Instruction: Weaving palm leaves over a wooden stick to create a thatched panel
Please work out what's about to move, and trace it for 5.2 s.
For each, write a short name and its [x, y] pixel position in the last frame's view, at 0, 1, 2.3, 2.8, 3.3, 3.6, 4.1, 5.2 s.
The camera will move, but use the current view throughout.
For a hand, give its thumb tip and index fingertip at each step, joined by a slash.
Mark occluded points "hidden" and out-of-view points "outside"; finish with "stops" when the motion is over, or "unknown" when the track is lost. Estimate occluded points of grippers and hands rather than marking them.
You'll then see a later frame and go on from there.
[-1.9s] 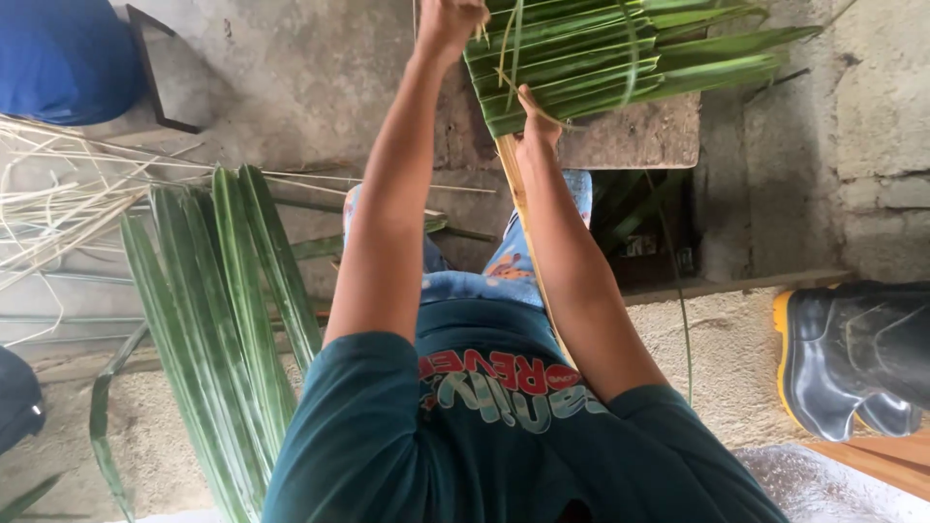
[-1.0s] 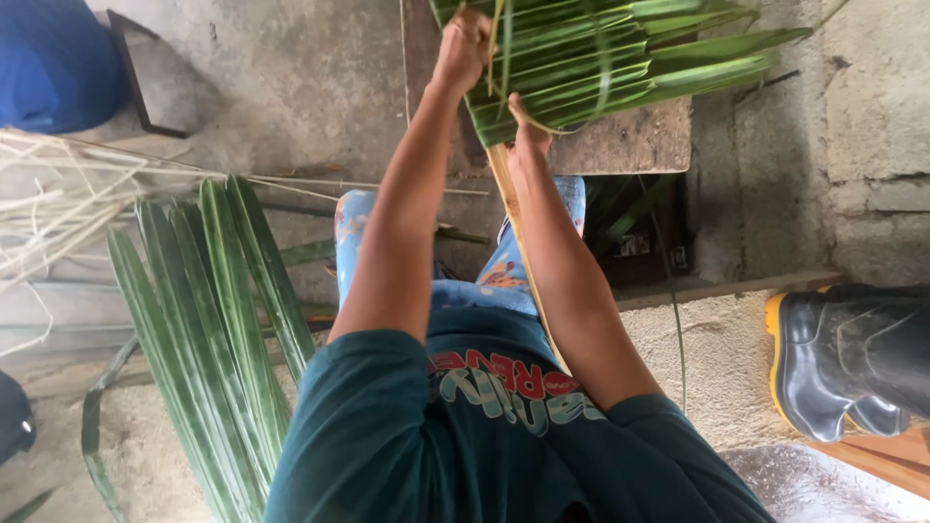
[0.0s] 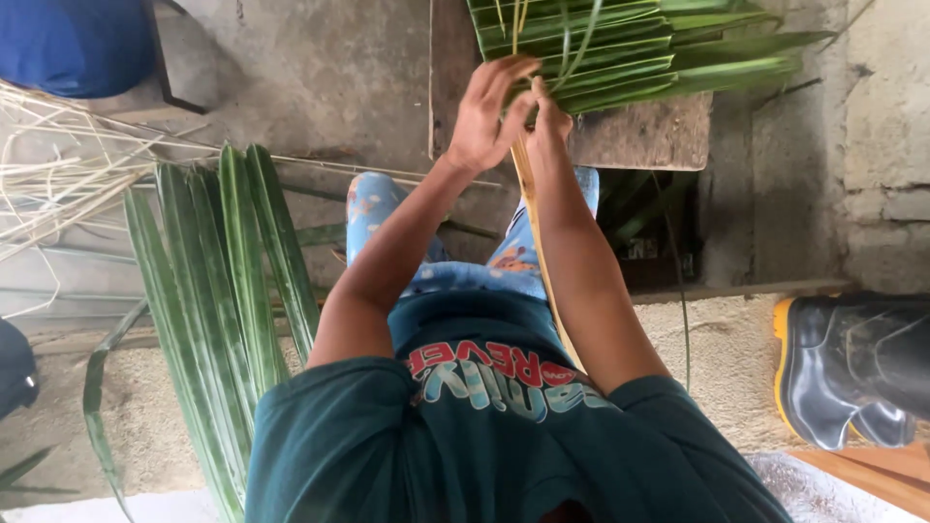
palm leaf thatch panel on wooden stick: [593, 51] [585, 54] [580, 59] [580, 56] [579, 58] [589, 54] [594, 43] [602, 25]
thin stitching strip: [584, 41] [598, 49] [582, 152] [619, 182] [618, 183] [646, 213] [663, 83] [663, 83]
left hand: [527, 96]/[536, 63] [503, 101]/[509, 82] [573, 175]/[578, 162] [581, 222]/[586, 223] [582, 226]/[590, 227] [586, 211]/[590, 169] [519, 154]/[509, 147] [535, 112]/[544, 106]
right hand: [537, 78]/[537, 95] [530, 78]/[538, 98] [536, 92]/[528, 109] [524, 76]/[523, 93] [524, 80]/[526, 90] [577, 69]/[576, 97] [616, 85]/[593, 111] [547, 202]/[544, 211]

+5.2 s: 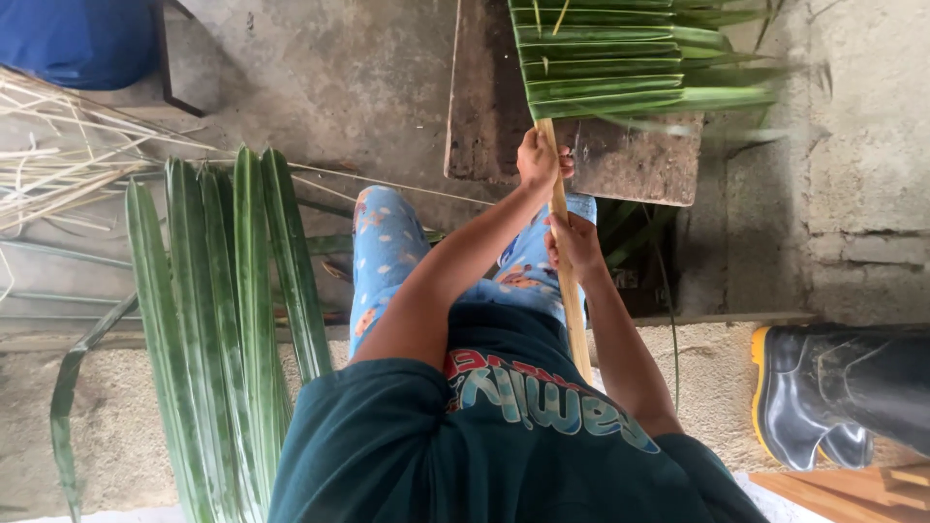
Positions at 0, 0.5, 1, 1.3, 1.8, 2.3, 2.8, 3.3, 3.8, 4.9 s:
palm leaf thatch panel on wooden stick: [610, 58] [605, 77] [605, 72] [604, 76] [600, 76] [606, 95] stops
long green palm leaf: hidden hidden [240, 290] [231, 284] [217, 283] [234, 319] [370, 243] [375, 255] [383, 278] [400, 252]
long green palm leaf: hidden hidden [253, 249] [250, 249] [222, 266] [249, 294] [378, 230] [385, 246] [224, 284] [391, 250]
left hand: [540, 132]/[548, 128] [413, 197]/[411, 187] [272, 285]/[241, 293] [259, 285]/[235, 293] [205, 298]/[198, 288] [251, 261]/[255, 252] [365, 227]/[382, 219] [389, 238]/[387, 252] [249, 267]/[217, 265] [412, 274]/[392, 261]
right hand: [548, 216]/[544, 224] [550, 224]/[564, 214] [548, 216]/[571, 192] [544, 222]/[569, 196] [553, 212]/[583, 186] [478, 235]/[474, 222] [421, 207]/[409, 155] [425, 199]/[420, 170] [419, 225]/[416, 207] [435, 205]/[443, 203]

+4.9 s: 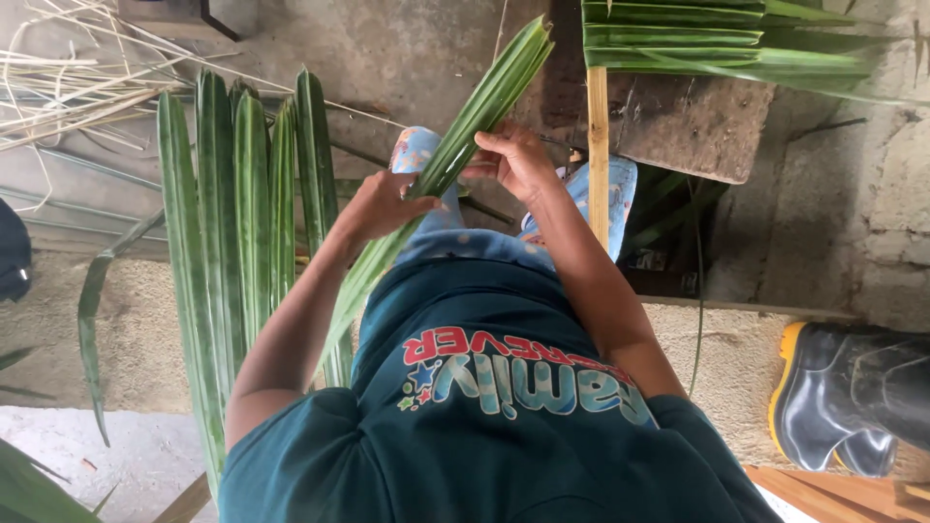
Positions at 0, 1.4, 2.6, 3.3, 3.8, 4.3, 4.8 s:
long green palm leaf: [433, 182] [425, 201] [508, 102] [519, 100] [520, 97] [511, 99] [512, 102]
long green palm leaf: [424, 180] [411, 186] [501, 90] [515, 87] [517, 83] [508, 84] [508, 87]
left hand: [443, 206]/[423, 192] [418, 185]/[413, 151] [583, 123]/[594, 76] [600, 115]/[608, 72] stops
right hand: [474, 137]/[482, 136] [476, 122]/[479, 125] [703, 90]/[683, 101] [709, 77]/[696, 88] [661, 94]/[637, 111] [638, 72]/[618, 108] [631, 69]/[621, 106]

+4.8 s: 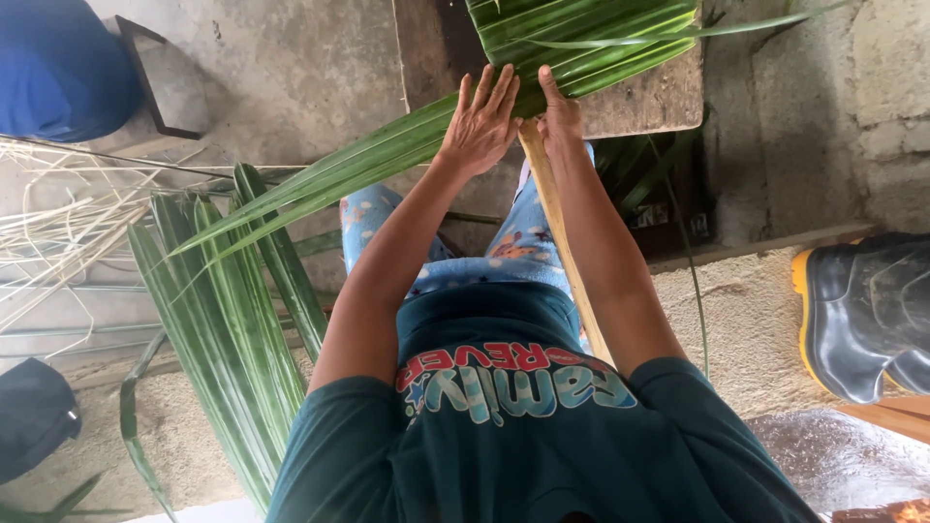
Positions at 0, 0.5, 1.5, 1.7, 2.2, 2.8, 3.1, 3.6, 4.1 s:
palm leaf thatch panel on wooden stick: [559, 20] [562, 21] [567, 19] [570, 17] [574, 5] outside outside [556, 4] [572, 38]
long green palm leaf: [433, 138] [430, 138] [444, 150] [451, 151] [555, 76] [585, 77] [582, 74] [586, 84] [579, 87]
long green palm leaf: [427, 123] [424, 124] [437, 136] [444, 139] [560, 50] [578, 49] [573, 45] [579, 59] [573, 64]
left hand: [523, 119]/[518, 76] [526, 120]/[519, 77] [491, 99]/[501, 91] [525, 75]/[521, 104] [524, 70]/[510, 86] [520, 72]/[513, 73] [516, 69]/[511, 71] [519, 73]/[515, 78] [516, 76]/[513, 79]
right hand: [541, 65]/[547, 101] [542, 67]/[544, 79] [544, 68]/[548, 83] [545, 68]/[543, 85] [543, 73]/[556, 118] [609, 33]/[596, 42] [632, 26]/[677, 45] [630, 45]/[620, 56] [600, 39]/[591, 61]

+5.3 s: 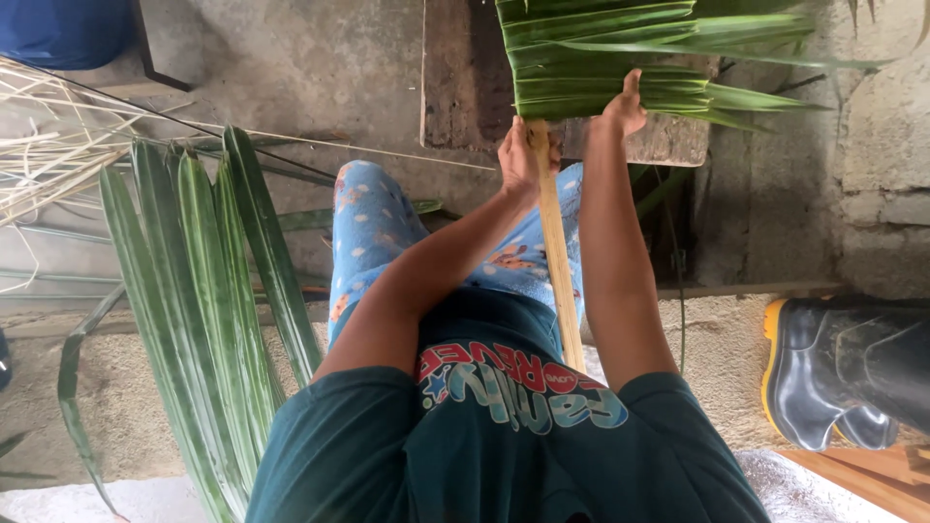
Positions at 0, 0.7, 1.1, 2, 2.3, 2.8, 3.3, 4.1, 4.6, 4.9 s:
long green palm leaf: [599, 103] [590, 91] [598, 101] [597, 105] [597, 97] [601, 91] [602, 93] [621, 83] stops
long green palm leaf: [596, 81] [586, 70] [595, 80] [594, 84] [594, 79] [598, 71] [600, 73] [617, 62] stops
left hand: [518, 115]/[543, 129] [513, 113]/[549, 128] [522, 58]/[513, 86] [513, 62]/[514, 79] [515, 99]/[550, 110] [535, 56]/[514, 76] [545, 67]/[549, 72] unknown
right hand: [639, 68]/[635, 98] [636, 51]/[630, 73] [642, 68]/[638, 92] [639, 80]/[634, 94] [642, 67]/[632, 83] [636, 50]/[630, 73] [640, 45]/[622, 67] [570, 58]/[569, 67] [565, 62]/[566, 78] [566, 61]/[568, 80]

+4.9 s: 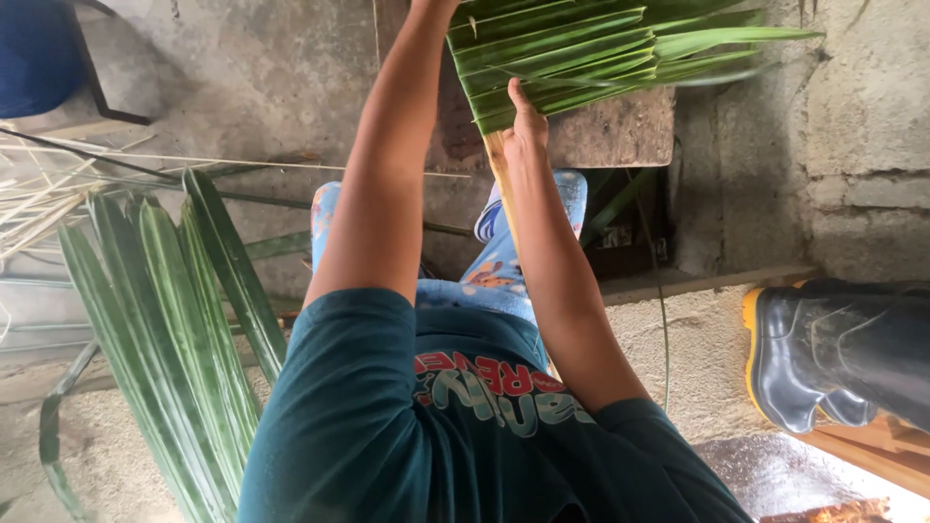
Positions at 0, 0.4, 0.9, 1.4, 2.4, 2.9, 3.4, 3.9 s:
palm leaf thatch panel on wooden stick: [564, 58] [565, 62] [565, 60] [565, 61] [571, 49] [569, 34] [562, 39] [564, 46]
thin stitching strip: hidden [650, 40] [610, 50] [600, 105] [695, 177] [655, 147] [653, 134] [670, 193]
long green palm leaf: [570, 94] [570, 95] [570, 93] [568, 95] [581, 82] stops
long green palm leaf: [564, 73] [565, 77] [565, 75] [562, 77] [577, 64] [578, 58] [571, 60] [571, 64]
right hand: [513, 75]/[519, 91] [516, 74]/[518, 87] [513, 71]/[511, 83] [513, 74]/[508, 89] [522, 59]/[517, 77] [523, 50]/[527, 59] [519, 48]/[517, 62] [516, 52]/[519, 58]

